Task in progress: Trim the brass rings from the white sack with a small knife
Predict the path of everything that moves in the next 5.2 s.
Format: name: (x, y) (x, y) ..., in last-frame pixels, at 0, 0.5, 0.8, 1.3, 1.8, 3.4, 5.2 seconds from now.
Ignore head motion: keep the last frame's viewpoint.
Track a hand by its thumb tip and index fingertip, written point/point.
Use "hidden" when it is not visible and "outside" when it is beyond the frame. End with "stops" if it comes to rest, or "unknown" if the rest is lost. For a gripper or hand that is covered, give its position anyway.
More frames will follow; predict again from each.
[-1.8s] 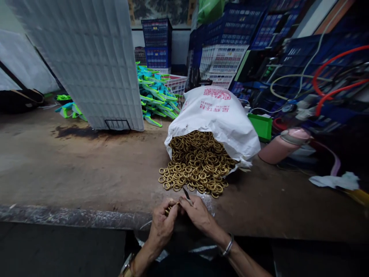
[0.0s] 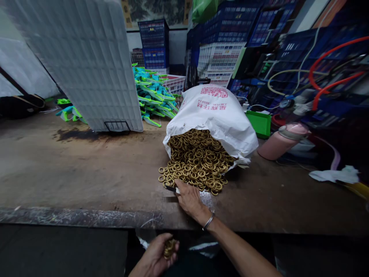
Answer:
small knife with white-wrapped handle: (174, 190) (179, 191) (188, 196) (193, 199) (196, 196) (182, 191) hidden
left hand: (173, 235)/(173, 237) (173, 235)/(170, 229) (181, 238)/(181, 244) (184, 204)/(181, 214) (188, 201)/(187, 212) unknown
right hand: (182, 193)/(175, 186) (185, 193)/(180, 189) (186, 197)/(185, 198) (187, 202)/(187, 204) (188, 198)/(190, 205) (193, 199)/(190, 188) unknown

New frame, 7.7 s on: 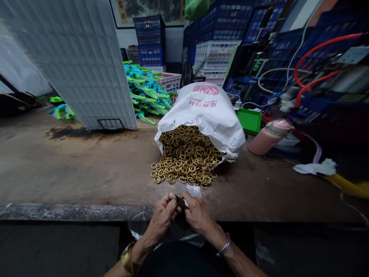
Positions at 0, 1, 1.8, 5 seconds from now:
small knife with white-wrapped handle: (183, 202) (175, 188) (180, 182) (183, 184)
brass ring: (176, 202) (166, 203) hidden hidden
left hand: (178, 197)/(175, 204) (164, 202)/(167, 210) (167, 191)/(166, 189) (176, 184)/(176, 187)
right hand: (187, 207)/(180, 204) (182, 192)/(177, 187) (174, 184)/(175, 187) (177, 182)/(176, 186)

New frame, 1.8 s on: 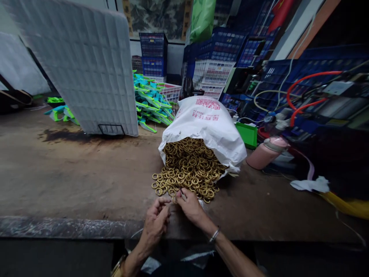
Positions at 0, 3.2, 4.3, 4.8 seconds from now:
small knife with white-wrapped handle: (183, 195) (186, 198) (179, 207) (169, 194)
brass ring: (175, 199) hidden (172, 207) hidden
left hand: (171, 205)/(169, 203) (180, 198)/(179, 201) (174, 204)/(171, 213) (162, 205)/(165, 213)
right hand: (177, 198)/(178, 201) (180, 195)/(178, 200) (186, 213)/(179, 207) (177, 197)/(173, 190)

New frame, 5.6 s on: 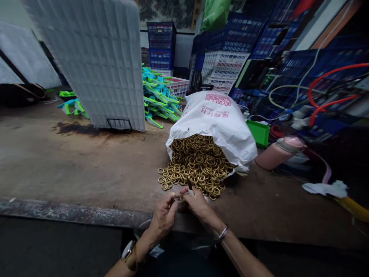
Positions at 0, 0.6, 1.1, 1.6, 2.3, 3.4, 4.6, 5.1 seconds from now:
small knife with white-wrapped handle: (190, 189) (190, 194) (190, 201) (184, 206) (174, 169) (173, 174) (187, 190) (187, 197)
handful of brass rings: (169, 206) hidden hidden hidden (161, 217) (159, 213) hidden (170, 219)
brass ring: (180, 198) (180, 201) (181, 203) (177, 205) hidden hidden hidden hidden
left hand: (181, 203)/(182, 198) (181, 201)/(179, 210) (180, 201)/(178, 208) (179, 203)/(176, 211) (165, 202)/(166, 203) (164, 195)/(163, 200) (178, 195)/(178, 200) (175, 196)/(174, 203)
right hand: (183, 195)/(182, 194) (181, 198)/(182, 203) (189, 202)/(185, 206) (191, 212)/(184, 206) (180, 171)/(180, 171) (179, 175)/(177, 176) (178, 190)/(181, 197) (183, 195)/(182, 203)

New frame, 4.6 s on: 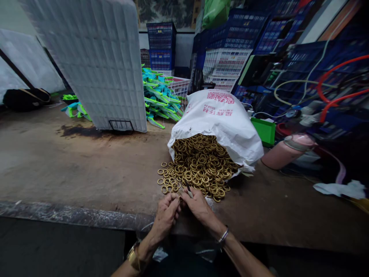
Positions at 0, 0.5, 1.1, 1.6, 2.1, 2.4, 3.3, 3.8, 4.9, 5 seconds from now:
small knife with white-wrapped handle: (190, 192) (190, 199) (186, 201) (182, 196) (189, 191) (196, 191) (194, 193) (185, 206) (186, 192) (188, 192)
handful of brass rings: hidden (173, 222) (168, 221) (163, 221) (166, 215) (171, 209) (169, 208) (168, 207) hidden hidden
brass ring: (180, 198) (180, 200) (181, 206) hidden hidden hidden hidden hidden hidden hidden
left hand: (180, 197)/(181, 203) (178, 198)/(177, 205) (180, 207)/(177, 216) (167, 203)/(168, 207) (173, 201)/(174, 203) (180, 205)/(184, 199) (181, 203)/(180, 209) (180, 202)/(179, 207) (174, 239)/(172, 233) (173, 240)/(172, 233)
right hand: (181, 192)/(184, 200) (186, 197)/(185, 205) (195, 207)/(188, 200) (183, 198)/(182, 192) (189, 193)/(186, 196) (185, 197)/(185, 198) (184, 195)/(185, 205) (194, 215)/(183, 207) (189, 197)/(186, 194) (190, 197)/(187, 194)

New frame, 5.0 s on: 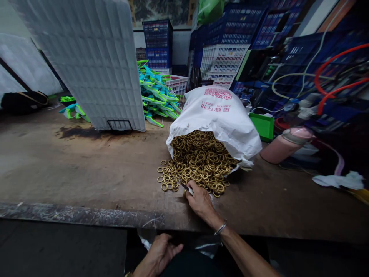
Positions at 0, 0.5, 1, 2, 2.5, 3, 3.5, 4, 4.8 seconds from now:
small knife with white-wrapped handle: (188, 189) (194, 189) (193, 192) (189, 196) (185, 206) (185, 192) (175, 185) (189, 186) (195, 188)
brass ring: (186, 194) (187, 199) (186, 205) (181, 204) (177, 204) (179, 212) (168, 207) hidden hidden
brass ring: hidden hidden hidden hidden hidden hidden hidden (182, 189) (185, 199)
left hand: (175, 236)/(173, 229) (176, 235)/(175, 240) (181, 219)/(184, 207) (183, 206)/(183, 213) (180, 202)/(178, 207) (178, 210)/(177, 218) (168, 206)/(170, 205) (172, 195)/(172, 196) (178, 198)/(181, 198)
right hand: (190, 193)/(187, 190) (189, 198)/(191, 196) (188, 206)/(189, 200) (180, 201)/(184, 209) (191, 211)/(183, 209) (194, 198)/(188, 195) (178, 186)/(176, 182) (185, 188)/(186, 192) (188, 187)/(186, 192)

